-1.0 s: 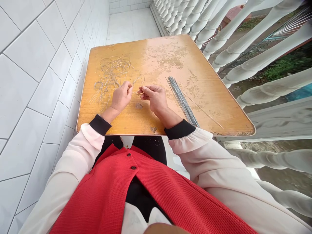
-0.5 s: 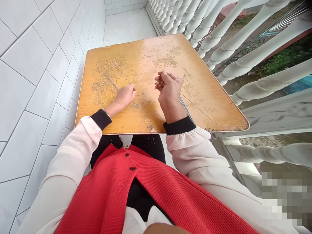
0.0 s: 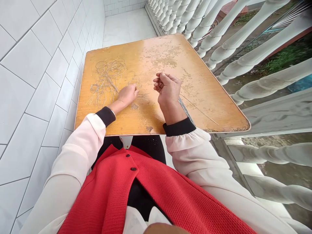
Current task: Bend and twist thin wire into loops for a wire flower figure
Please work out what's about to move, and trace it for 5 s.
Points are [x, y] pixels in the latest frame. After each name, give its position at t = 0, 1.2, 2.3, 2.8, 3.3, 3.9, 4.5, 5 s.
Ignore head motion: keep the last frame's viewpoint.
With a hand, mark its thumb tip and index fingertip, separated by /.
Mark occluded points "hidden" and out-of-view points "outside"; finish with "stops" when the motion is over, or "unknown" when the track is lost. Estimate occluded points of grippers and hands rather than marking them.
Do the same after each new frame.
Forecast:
thin looped wire piece: [138, 94] [118, 90] hidden hidden hidden hidden hidden hidden
thin silver wire: [199, 109] hidden [133, 95] [130, 91] [130, 90] [124, 93] [130, 93] [129, 91]
left hand: [136, 91]/[135, 92] [121, 92]/[123, 93] [114, 91]/[115, 93] [121, 85]/[123, 89] [122, 84]/[124, 87] [112, 78]/[113, 83] [126, 87]/[126, 90] [124, 83]/[125, 86]

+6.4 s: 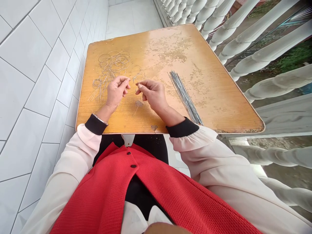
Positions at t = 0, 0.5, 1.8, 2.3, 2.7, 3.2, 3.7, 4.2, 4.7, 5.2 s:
thin silver wire: [136, 83] [135, 90] [135, 90] [137, 85] [136, 87] [136, 85] [136, 85] [135, 88] [134, 87] [132, 91]
left hand: [129, 79]/[129, 82] [132, 84]/[134, 81] [126, 76]/[129, 82] [134, 88]/[133, 90] [132, 87]/[132, 90] [133, 84]/[134, 86] [130, 79]/[130, 83] [130, 79]/[130, 83] [125, 82]/[130, 81] [131, 83]/[131, 85]
right hand: [134, 84]/[135, 87] [131, 90]/[132, 94] [134, 88]/[135, 93] [136, 82]/[136, 84] [135, 83]/[136, 90] [136, 81]/[136, 88] [137, 81]/[137, 87] [131, 84]/[133, 90] [134, 85]/[134, 90] [130, 94]/[130, 96]

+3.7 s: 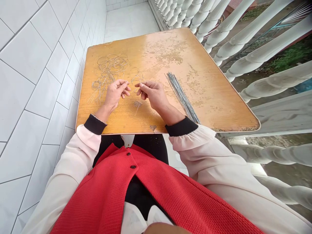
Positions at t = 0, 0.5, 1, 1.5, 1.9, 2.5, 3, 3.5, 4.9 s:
thin silver wire: [134, 86] [133, 90] [133, 89] [131, 92] [130, 92] [129, 91] [132, 90] [134, 89] [130, 84]
left hand: [129, 81]/[129, 85] [128, 81]/[129, 85] [124, 84]/[129, 83] [130, 85]/[130, 86] [127, 82]/[129, 85] [128, 81]/[128, 86] [131, 87]/[131, 91] [130, 88]/[130, 91] [129, 79]/[129, 85]
right hand: [135, 82]/[135, 88] [130, 86]/[132, 91] [132, 86]/[133, 91] [129, 95]/[129, 97] [130, 97]/[128, 97] [133, 97]/[128, 95] [137, 94]/[132, 95] [137, 89]/[136, 88] [127, 84]/[129, 90]

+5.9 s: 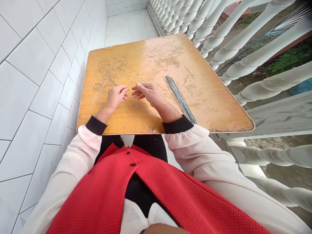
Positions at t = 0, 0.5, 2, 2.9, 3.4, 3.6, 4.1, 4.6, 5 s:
thin silver wire: [131, 90] [129, 94] [135, 91] [135, 89] [130, 93] [130, 92] [135, 93] [140, 94] [138, 90]
left hand: [127, 90]/[129, 93] [127, 88]/[129, 92] [132, 94]/[134, 98] [132, 92]/[135, 94] [125, 90]/[129, 91] [125, 92]/[129, 92] [125, 92]/[129, 92] [134, 97]/[136, 99] [132, 96]/[134, 94]
right hand: [132, 81]/[132, 89] [131, 97]/[129, 98] [134, 82]/[137, 86] [136, 80]/[139, 84] [128, 94]/[132, 98] [132, 93]/[132, 96] [145, 82]/[141, 86] [140, 86]/[142, 88] [140, 81]/[143, 84]

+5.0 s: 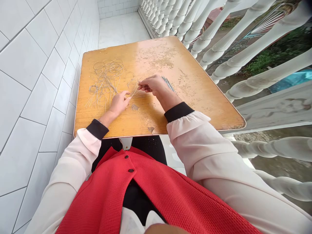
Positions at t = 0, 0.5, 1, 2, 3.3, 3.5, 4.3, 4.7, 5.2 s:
thin silver wire: [135, 92] [136, 90] [137, 86] [114, 87] hidden hidden hidden hidden hidden
thin silver wire: hidden hidden hidden hidden hidden hidden [168, 85] [132, 91] [127, 87]
left hand: [129, 98]/[131, 95] [131, 100]/[136, 97] [133, 103]/[138, 98] [86, 73]/[88, 70] [115, 82]/[115, 81] [116, 84]/[117, 82] [123, 87]/[124, 81] [123, 87]/[119, 88] [121, 83]/[121, 87]
right hand: [136, 83]/[140, 86] [137, 85]/[140, 87] [141, 84]/[143, 85] [120, 91]/[118, 92] [172, 96]/[174, 96] [174, 95]/[174, 96] [170, 86]/[166, 87] [137, 91]/[133, 94] [135, 90]/[131, 92]

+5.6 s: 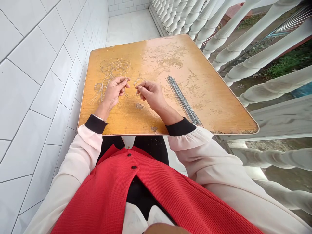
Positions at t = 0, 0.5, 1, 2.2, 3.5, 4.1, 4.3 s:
thin silver wire: [134, 84] [134, 87] [135, 87] [132, 91] [132, 90] [133, 92] [132, 95]
left hand: [128, 77]/[129, 81] [125, 77]/[122, 86] [129, 82]/[128, 87] [126, 82]/[126, 83] [127, 90]/[129, 88] [127, 77]/[134, 85] [126, 76]/[135, 81]
right hand: [136, 87]/[136, 90] [135, 89]/[136, 92] [134, 86]/[134, 89] [132, 91]/[131, 95] [133, 89]/[133, 93] [130, 92]/[133, 98] [127, 94]/[132, 101]

